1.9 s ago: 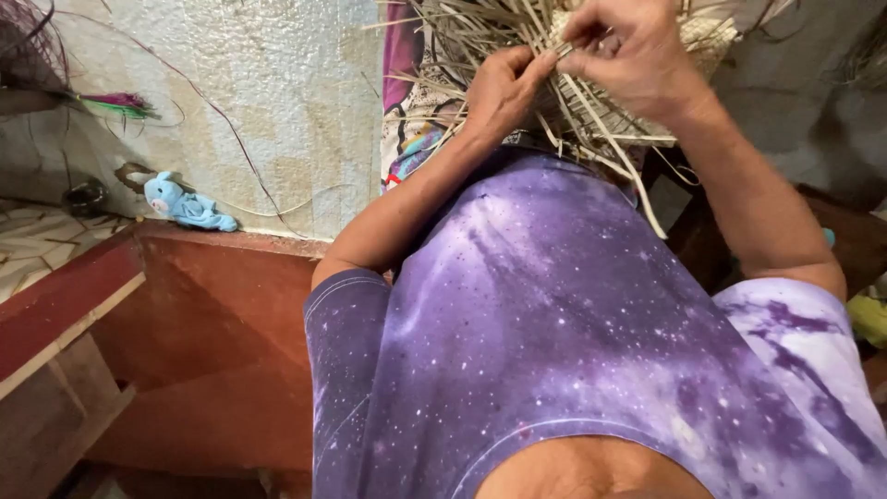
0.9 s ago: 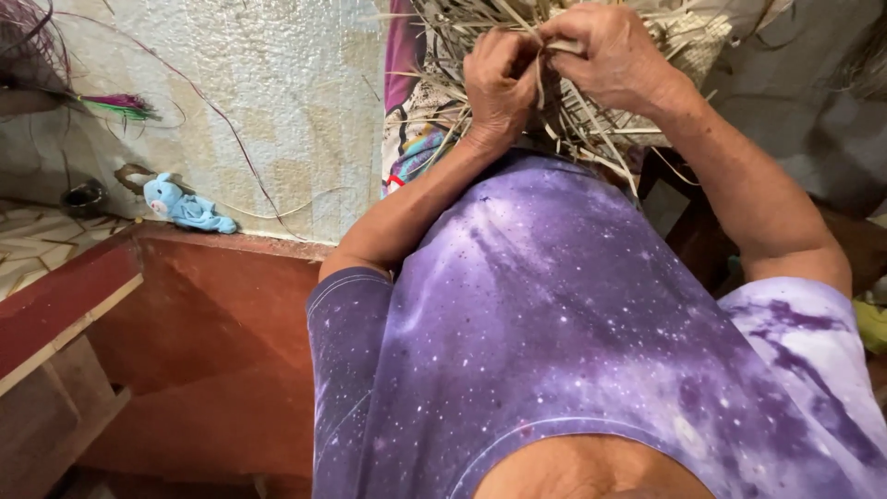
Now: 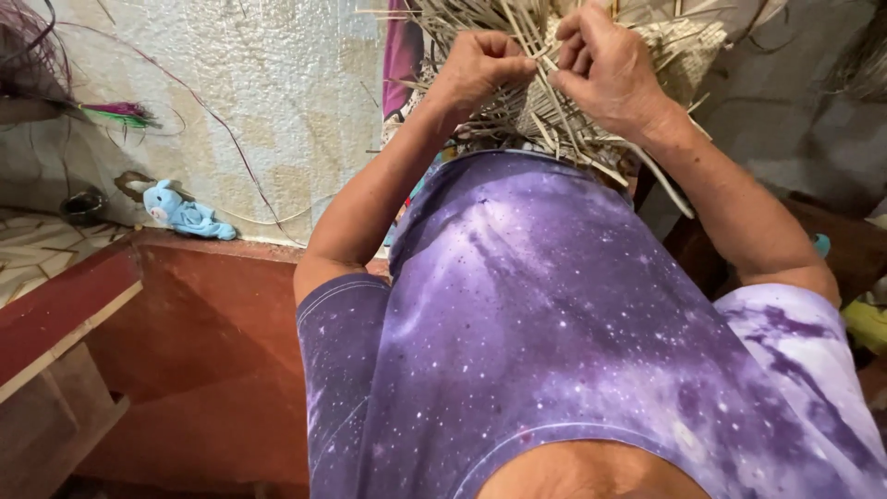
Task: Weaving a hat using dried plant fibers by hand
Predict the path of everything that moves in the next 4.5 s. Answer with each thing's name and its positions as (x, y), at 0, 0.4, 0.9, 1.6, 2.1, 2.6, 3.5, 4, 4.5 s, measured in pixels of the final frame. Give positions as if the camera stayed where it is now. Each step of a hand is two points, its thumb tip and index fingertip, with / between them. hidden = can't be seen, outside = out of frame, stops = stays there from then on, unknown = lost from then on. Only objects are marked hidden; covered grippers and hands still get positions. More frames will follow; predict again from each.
left hand: (539, 67)/(520, 75) (523, 84)/(512, 82) (525, 78)/(502, 81) (527, 72)/(496, 89) (531, 66)/(520, 81) (524, 68)/(518, 79) (521, 68)/(525, 69) (529, 62)/(516, 74) (530, 65)/(515, 79)
right hand: (556, 74)/(561, 43) (551, 75)/(548, 44) (525, 69)/(514, 69) (523, 21)/(529, 41) (558, 27)/(575, 41) (572, 28)/(578, 15) (514, 56)/(522, 60) (508, 51)/(519, 65) (537, 47)/(529, 38)

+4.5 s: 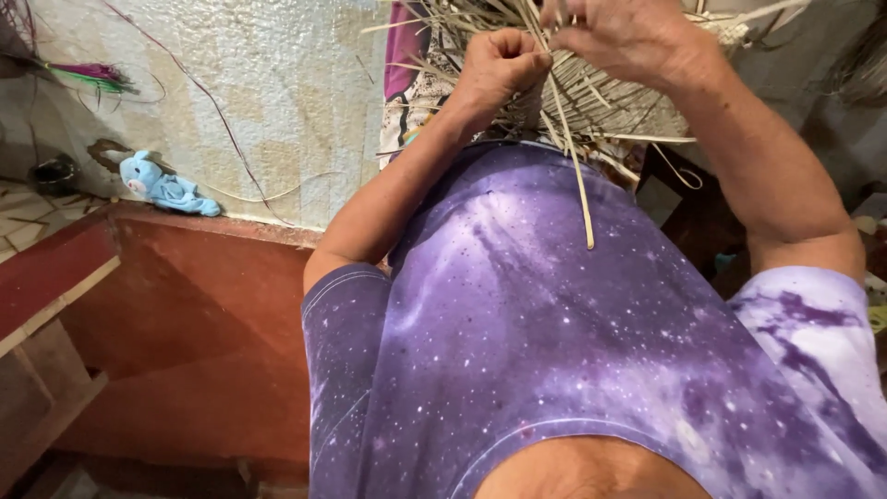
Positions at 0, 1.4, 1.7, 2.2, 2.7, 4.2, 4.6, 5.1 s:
partly woven straw hat with loose fiber ends: (582, 75) (590, 72) (587, 73) (593, 69) (602, 66) (603, 68) stops
left hand: (549, 59)/(532, 73) (551, 51)/(547, 58) (553, 49)/(538, 66) (564, 41)/(534, 61) (588, 62)/(568, 19) (579, 61)/(556, 47) (562, 60)/(536, 51) (573, 48)/(547, 64)
right hand: (556, 40)/(548, 29) (574, 18)/(555, 20) (550, 28)/(560, 37) (583, 55)/(577, 72) (602, 85)/(604, 98) (610, 92)/(594, 101) (580, 45)/(567, 46) (566, 48)/(577, 41)

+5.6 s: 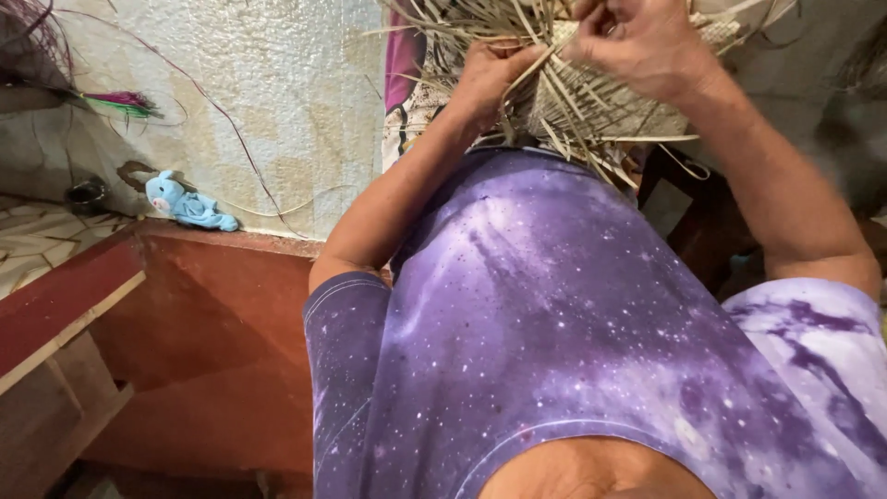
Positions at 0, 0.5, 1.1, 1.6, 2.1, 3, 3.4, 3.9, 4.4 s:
partly woven straw hat with loose fiber ends: (585, 72) (572, 74) (565, 76) (571, 74) stops
left hand: (551, 45)/(539, 60) (535, 74)/(515, 83) (526, 80)/(514, 87) (537, 81)/(527, 97) (535, 76)/(521, 94) (533, 70)/(530, 79) (529, 67)/(524, 83) (537, 61)/(535, 70) (540, 67)/(516, 80)
right hand: (559, 56)/(573, 31) (575, 57)/(550, 73) (554, 81)/(558, 75) (513, 62)/(523, 59) (549, 43)/(556, 43) (583, 55)/(562, 29) (528, 52)/(522, 46) (542, 47)/(540, 57) (534, 30)/(534, 39)

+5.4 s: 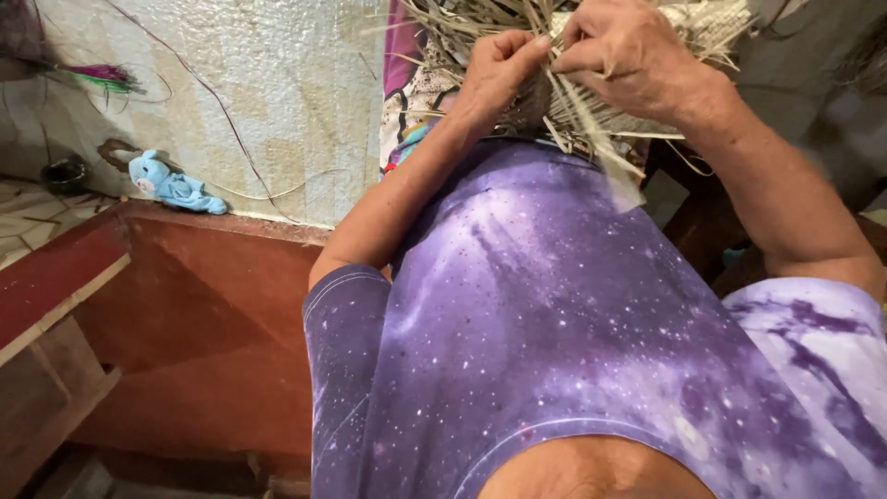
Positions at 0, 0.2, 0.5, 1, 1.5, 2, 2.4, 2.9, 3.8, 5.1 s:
partly woven straw hat with loose fiber ends: (585, 67) (587, 67) (588, 68) (591, 69) (589, 71) (593, 70) (610, 62) (567, 62) outside (659, 8)
left hand: (547, 46)/(542, 62) (551, 44)/(531, 65) (554, 51)/(526, 63) (554, 57)/(527, 64) (552, 48)/(528, 70) (558, 51)/(522, 75) (587, 45)/(568, 65) (518, 75)/(509, 90) outside/(607, 3) (611, 21)/(603, 35)
right hand: (566, 54)/(556, 66) (578, 34)/(556, 50) (553, 21)/(543, 34) (561, 22)/(546, 30) (544, 28)/(544, 31) (579, 83)/(581, 88) (600, 69)/(624, 0) (570, 81)/(576, 91) (703, 18)/outside unknown

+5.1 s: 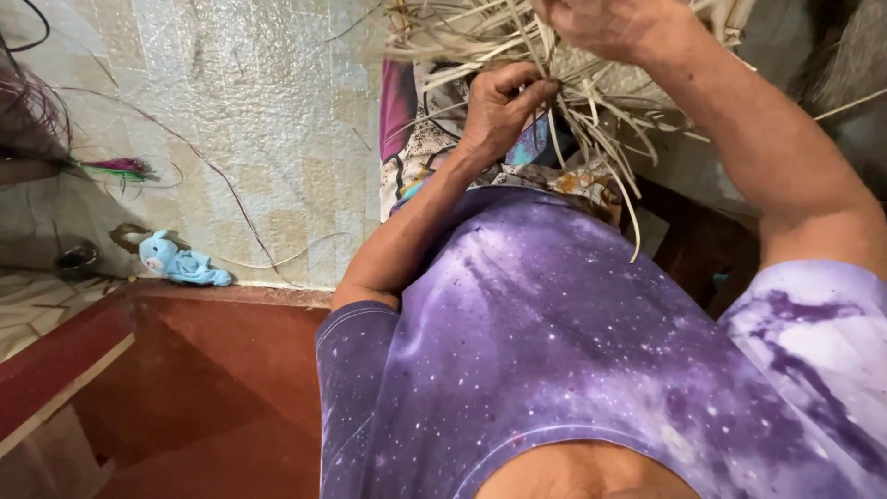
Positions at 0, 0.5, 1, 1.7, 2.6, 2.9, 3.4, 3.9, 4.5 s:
partly woven straw hat with loose fiber ends: (596, 72) (595, 125) (595, 110) (608, 125) (615, 123) (612, 122) (611, 121) stops
left hand: (560, 85)/(555, 96) (558, 117)/(541, 141) (571, 111)/(540, 130) (574, 129)/(558, 142) (581, 128)/(588, 107) (573, 139)/(586, 123) (578, 133)/(568, 124) (509, 125)/(485, 122) (568, 128)/(541, 137)

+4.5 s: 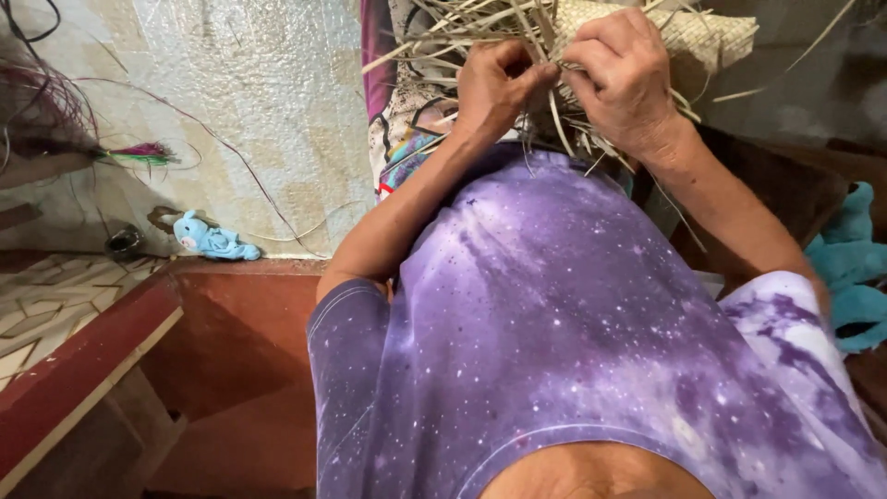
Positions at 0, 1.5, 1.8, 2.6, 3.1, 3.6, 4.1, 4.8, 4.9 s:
partly woven straw hat with loose fiber ends: (596, 53) (567, 58) (557, 69) (564, 84) (554, 70) (478, 76) (457, 60) (435, 66) (429, 66)
left hand: (555, 68)/(525, 82) (526, 62)/(504, 78) (518, 65)/(499, 94) (519, 103)/(522, 111) (513, 104)/(521, 108) (437, 101)/(450, 108) (412, 90)/(418, 92) (405, 84)/(415, 83) (408, 82)/(423, 80)

